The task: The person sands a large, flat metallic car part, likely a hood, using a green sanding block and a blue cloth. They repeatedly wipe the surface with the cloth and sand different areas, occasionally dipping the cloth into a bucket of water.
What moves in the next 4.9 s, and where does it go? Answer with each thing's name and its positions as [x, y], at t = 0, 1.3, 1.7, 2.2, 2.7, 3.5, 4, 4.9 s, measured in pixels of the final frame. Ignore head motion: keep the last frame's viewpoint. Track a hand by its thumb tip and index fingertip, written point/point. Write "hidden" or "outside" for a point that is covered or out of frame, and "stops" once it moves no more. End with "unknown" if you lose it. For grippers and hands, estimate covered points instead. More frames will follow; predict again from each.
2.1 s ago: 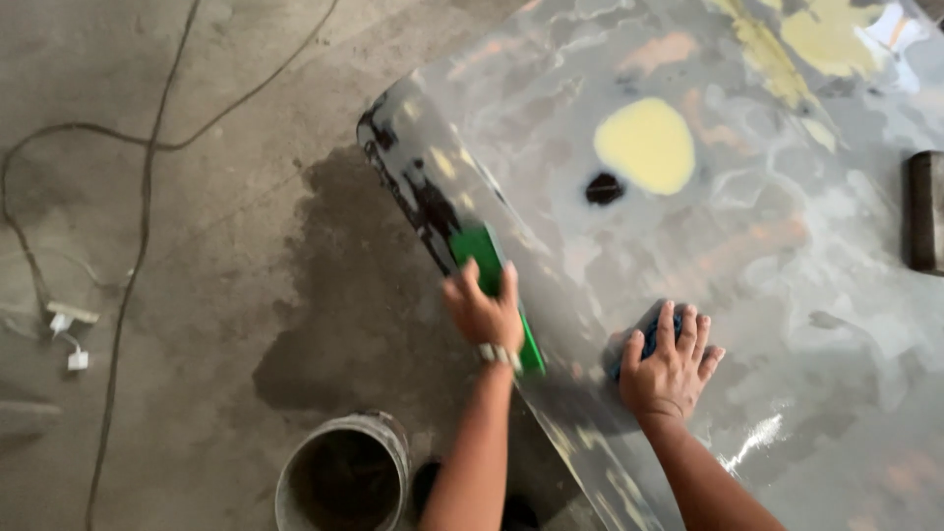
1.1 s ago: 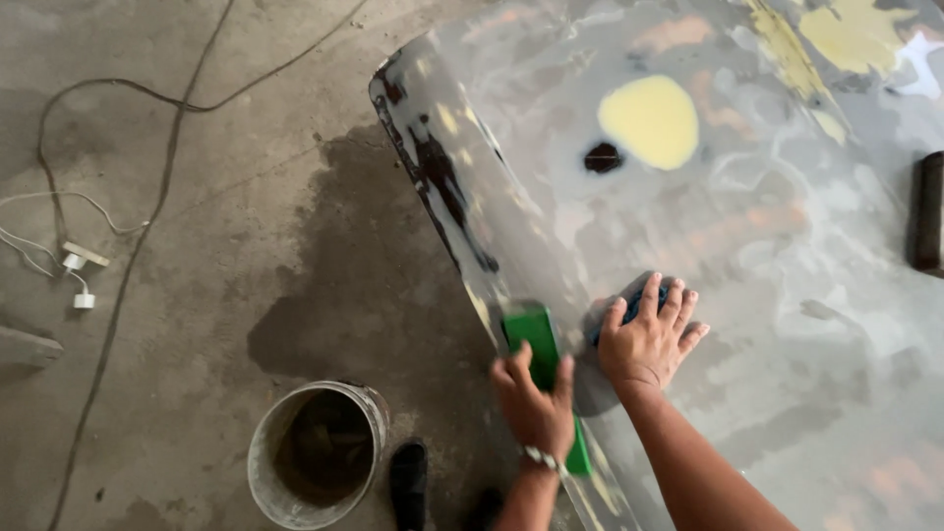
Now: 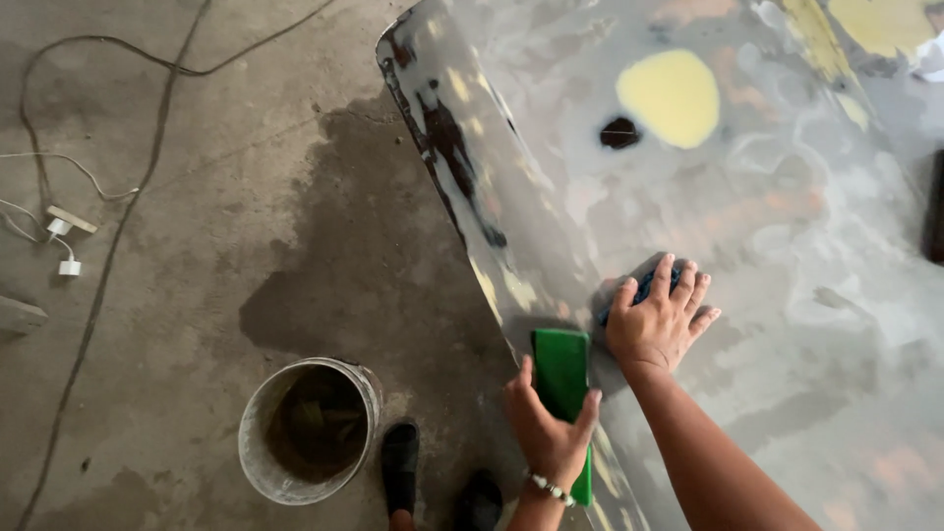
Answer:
green sanding block: [562, 413] [545, 340] [541, 360] [511, 356] [502, 341] [488, 302] [505, 337] [494, 327]
left hand: [590, 387]/[527, 354] [577, 341]/[542, 277] [577, 349]/[529, 291] [490, 319]/[487, 293] [507, 299]/[468, 275] [504, 265]/[467, 241] [523, 302]/[492, 275] [517, 296]/[487, 268]

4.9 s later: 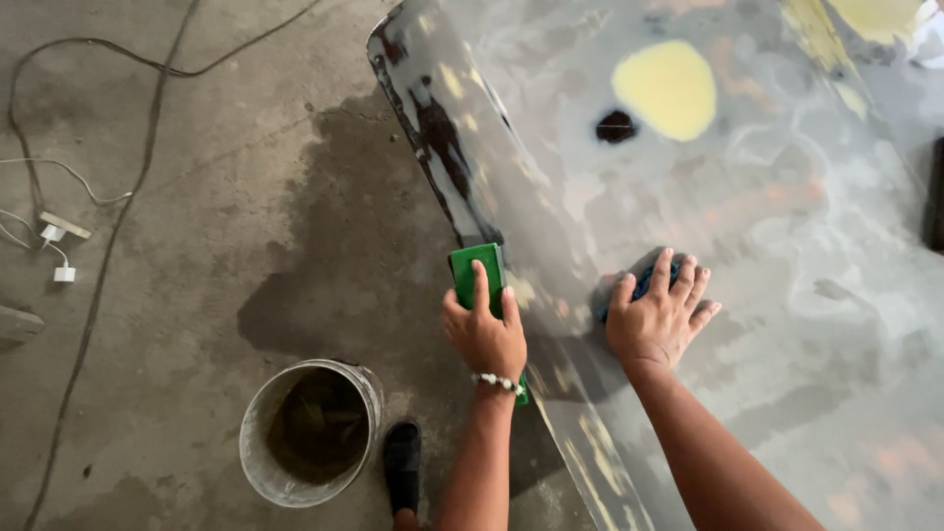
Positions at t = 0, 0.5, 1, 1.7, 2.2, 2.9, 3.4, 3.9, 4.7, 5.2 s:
green sanding block: [488, 324] [507, 345] [494, 319] [508, 350] [491, 354] [307, 418] [294, 333] [276, 448] [505, 408] [541, 447]
blue cloth: [646, 285] [647, 287] [646, 284] [639, 288] [650, 278] hidden hidden [249, 391] [575, 521] outside
left hand: [511, 293]/[480, 265] [524, 302]/[490, 275] [515, 290]/[483, 263] [532, 316]/[498, 286] [515, 352]/[488, 306] [302, 379]/[304, 378] [300, 337]/[278, 320] [287, 424]/[301, 418] [547, 431]/[571, 395] [581, 489]/[610, 454]
right hand: [629, 277]/[671, 249] [629, 278]/[669, 251] [626, 276]/[667, 249] [626, 278]/[666, 251] [646, 272]/[676, 245] [395, 340]/[401, 324] [323, 370]/[342, 361] [249, 391]/[249, 373] outside/[594, 485] outside/[580, 519]

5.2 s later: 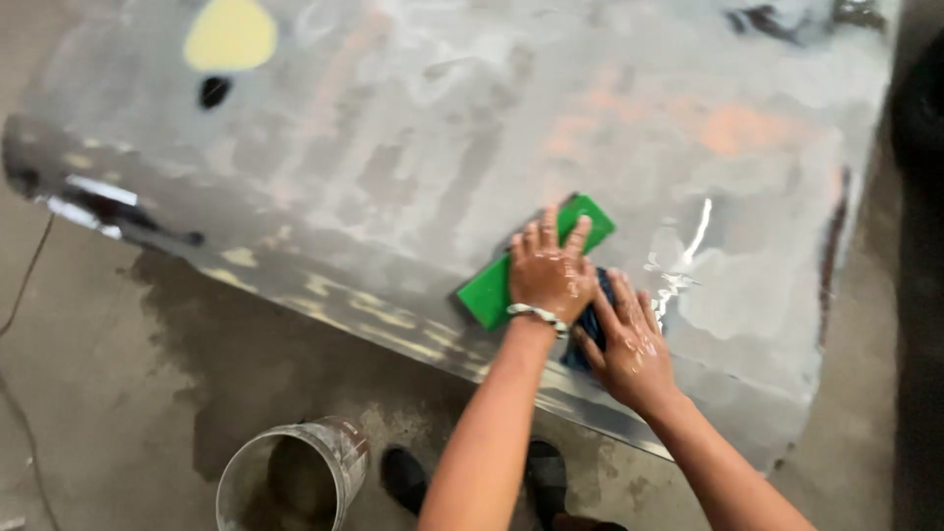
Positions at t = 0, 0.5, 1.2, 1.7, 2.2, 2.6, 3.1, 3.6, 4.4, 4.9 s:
green sanding block: [535, 261] [517, 241] [518, 246] [519, 252] [524, 249] [524, 241] [536, 239] [532, 247] [581, 295] [652, 358]
blue cloth: [593, 317] [562, 311] [599, 369] [614, 374] [578, 332] [654, 334] [617, 324] [677, 340] [674, 328] [602, 254]
left hand: [587, 264]/[586, 220] [569, 242]/[570, 201] [567, 257]/[579, 219] [567, 260]/[579, 224] [568, 258]/[581, 222] [568, 253]/[581, 216] [583, 253]/[594, 214] [584, 258]/[591, 221] [618, 267]/[592, 231] [659, 319]/[613, 323]
right hand: [579, 333]/[595, 279] [544, 321]/[576, 276] [590, 353]/[632, 324] [603, 379]/[634, 348] [572, 338]/[605, 303] [647, 329]/[686, 298] [615, 341]/[632, 286] [670, 349]/[686, 302] [680, 349]/[677, 298] [619, 276]/[594, 249]

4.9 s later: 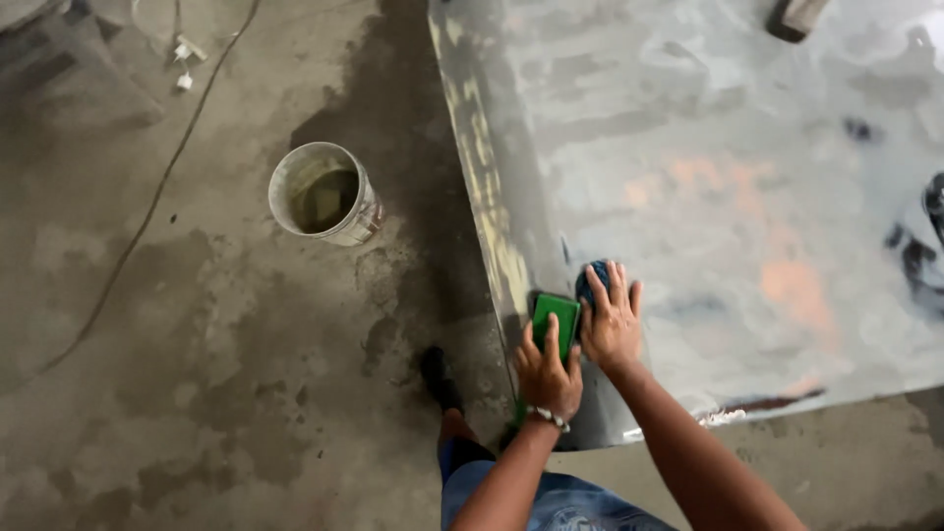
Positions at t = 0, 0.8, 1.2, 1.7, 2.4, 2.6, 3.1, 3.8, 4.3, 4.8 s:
green sanding block: [544, 358] [541, 347] [527, 289] [536, 452] [602, 431] [635, 416] [656, 429] [655, 422] [628, 406] [619, 438]
blue cloth: [593, 288] [592, 294] [588, 320] [608, 408] [653, 369] [683, 338] [697, 334] stops
left hand: [575, 347]/[549, 314] [571, 336]/[552, 301] [563, 278]/[546, 244] [571, 452]/[565, 411] [634, 425]/[609, 384] [645, 383]/[608, 361] [597, 426]/[575, 375] [594, 436]/[575, 372] [601, 455]/[571, 361] [575, 409]/[564, 370]
right hand: [585, 300]/[591, 267] [583, 307]/[594, 272] [582, 332]/[593, 291] [590, 437]/[624, 391] [656, 393]/[660, 348] [702, 354]/[735, 310] [629, 444]/[657, 396] [623, 422]/[634, 384] [601, 401]/[605, 362] [594, 424]/[601, 386]

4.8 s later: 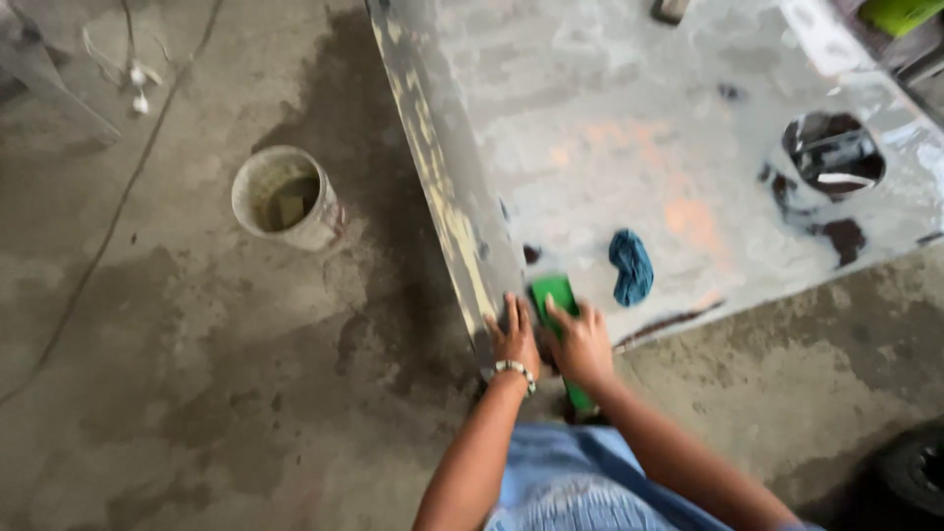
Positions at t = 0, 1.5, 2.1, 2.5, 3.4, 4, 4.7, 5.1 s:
green sanding block: [566, 344] [563, 328] [551, 317] [569, 311] [643, 285] [596, 316] [585, 326] [586, 331]
left hand: [534, 342]/[520, 299] [531, 338]/[521, 289] [540, 362]/[521, 296] [544, 361]/[517, 289] [547, 367]/[521, 292] [548, 369]/[522, 292] [540, 355]/[525, 298] [536, 322]/[527, 291]
right hand: [546, 336]/[548, 301] [541, 321]/[544, 287] [531, 316]/[533, 279] [547, 304]/[555, 269] [620, 279]/[629, 242] [576, 309]/[586, 268] [559, 328]/[562, 290] [562, 333]/[566, 294]

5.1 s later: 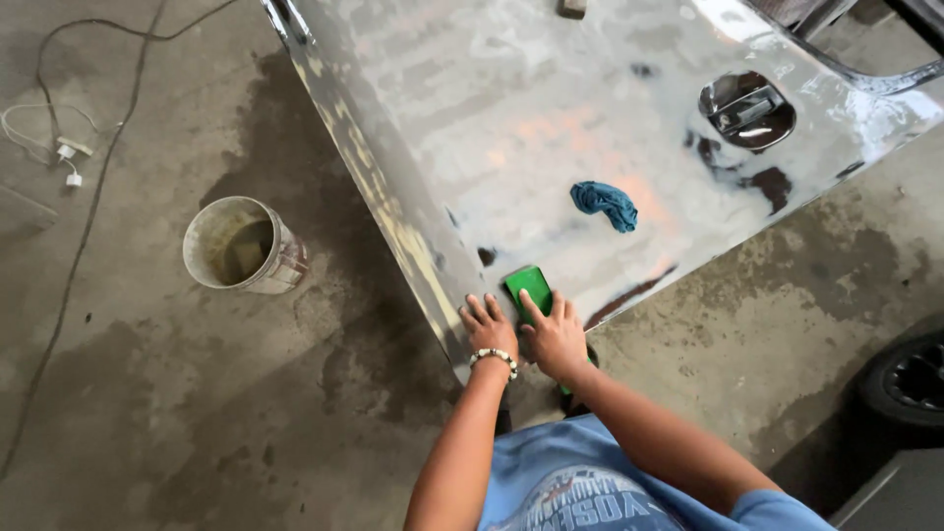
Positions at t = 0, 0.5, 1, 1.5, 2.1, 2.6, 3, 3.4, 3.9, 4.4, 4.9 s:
green sanding block: [547, 320] [546, 318] [574, 305] [617, 280] [658, 242] [651, 244] [645, 251] [639, 230] [657, 229] [644, 232] [658, 233]
left hand: [502, 320]/[485, 292] [517, 359]/[486, 295] [531, 357]/[484, 294] [565, 304]/[535, 272] [588, 262]/[555, 230] [591, 259]/[558, 227] [587, 265]/[558, 230] [575, 291]/[551, 252] stops
right hand: [525, 326]/[522, 288] [523, 332]/[511, 294] [549, 313]/[549, 274] [591, 287]/[587, 249] [632, 256]/[627, 218] [628, 259]/[618, 223] [623, 262]/[613, 226] [621, 241]/[611, 204] [641, 232]/[635, 195] [629, 246]/[621, 206] [640, 237]/[634, 202]

